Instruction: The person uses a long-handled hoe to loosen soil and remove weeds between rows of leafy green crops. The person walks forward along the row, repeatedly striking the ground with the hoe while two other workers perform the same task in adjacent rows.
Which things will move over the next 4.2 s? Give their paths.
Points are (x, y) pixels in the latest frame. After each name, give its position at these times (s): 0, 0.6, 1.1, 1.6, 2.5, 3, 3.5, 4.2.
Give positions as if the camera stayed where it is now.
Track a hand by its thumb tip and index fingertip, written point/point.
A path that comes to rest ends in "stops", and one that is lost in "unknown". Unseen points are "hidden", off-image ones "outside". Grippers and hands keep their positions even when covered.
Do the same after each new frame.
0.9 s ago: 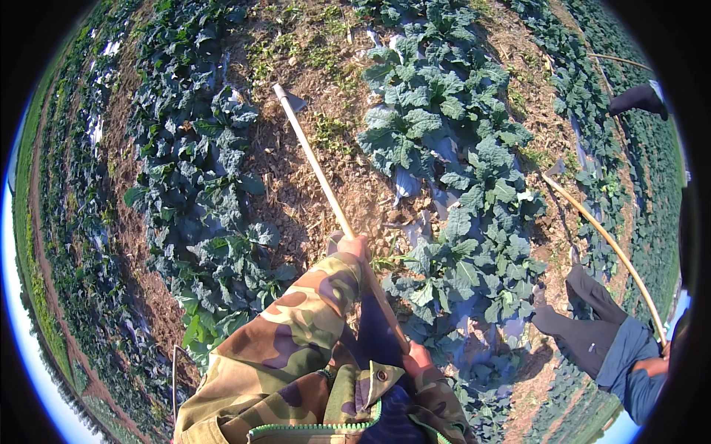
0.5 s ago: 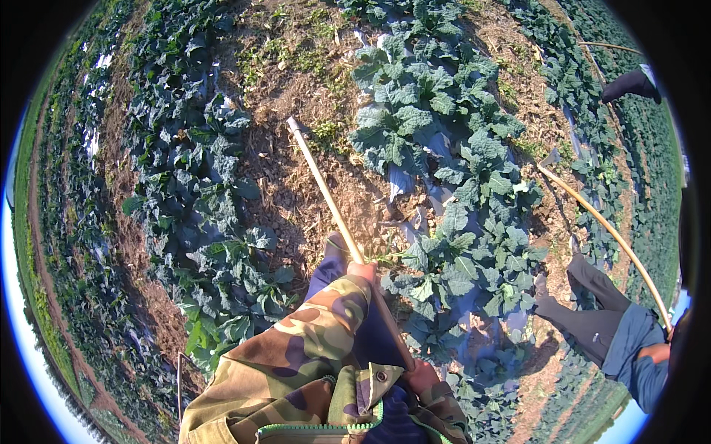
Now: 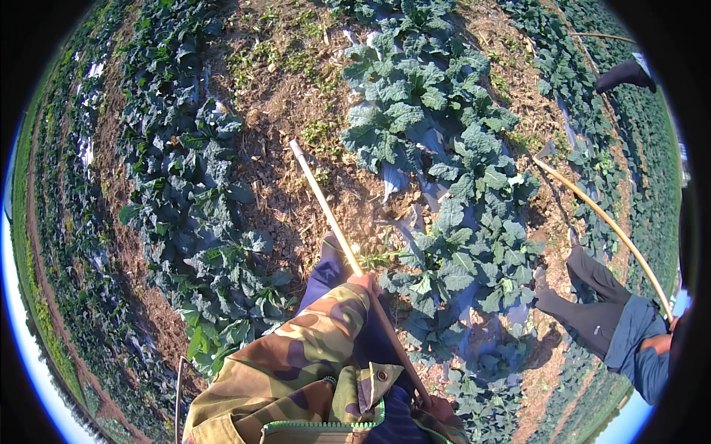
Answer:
long wooden-handled hoe: (355, 268) (357, 231) (364, 245) (368, 264) (369, 244) (358, 219) (372, 238) (372, 288)
left hand: (374, 270)/(372, 277) (378, 239)/(377, 252) (380, 249)/(380, 259) (387, 272)/(385, 281) (389, 259)/(387, 267) (376, 233)/(374, 243) (389, 255)/(385, 265) (394, 305)/(390, 312)
right hand: (418, 405)/(421, 404) (402, 345)/(414, 341) (422, 392)/(434, 389) (419, 415)/(427, 414) (408, 379)/(415, 379) (384, 334)/(394, 342) (402, 352)/(405, 360) (419, 429)/(421, 431)

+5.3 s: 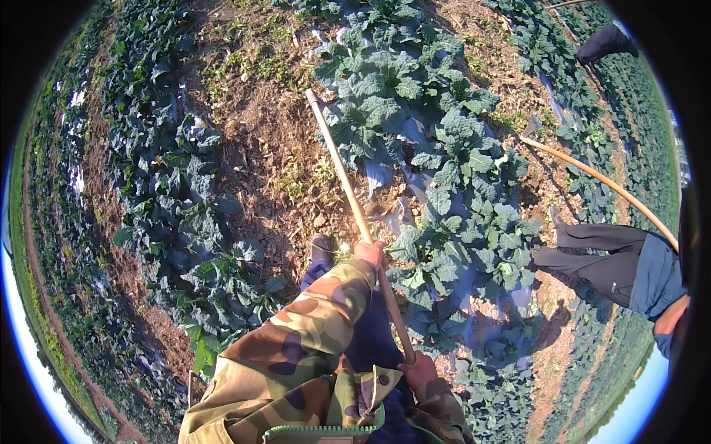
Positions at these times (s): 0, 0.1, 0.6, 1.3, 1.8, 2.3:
long wooden-handled hoe: (364, 230) (365, 235) (380, 285) (344, 268) (324, 264) (334, 286)
left hand: (381, 240)/(383, 255) (384, 246)/(384, 261) (401, 301)/(399, 314) (362, 272)/(361, 277) (343, 267)/(343, 273) (360, 291)/(361, 296)
right hand: (399, 368)/(409, 363) (398, 371)/(407, 367) (426, 430)/(430, 429) (426, 415)/(434, 411) (425, 397)/(434, 389) (453, 404)/(461, 399)

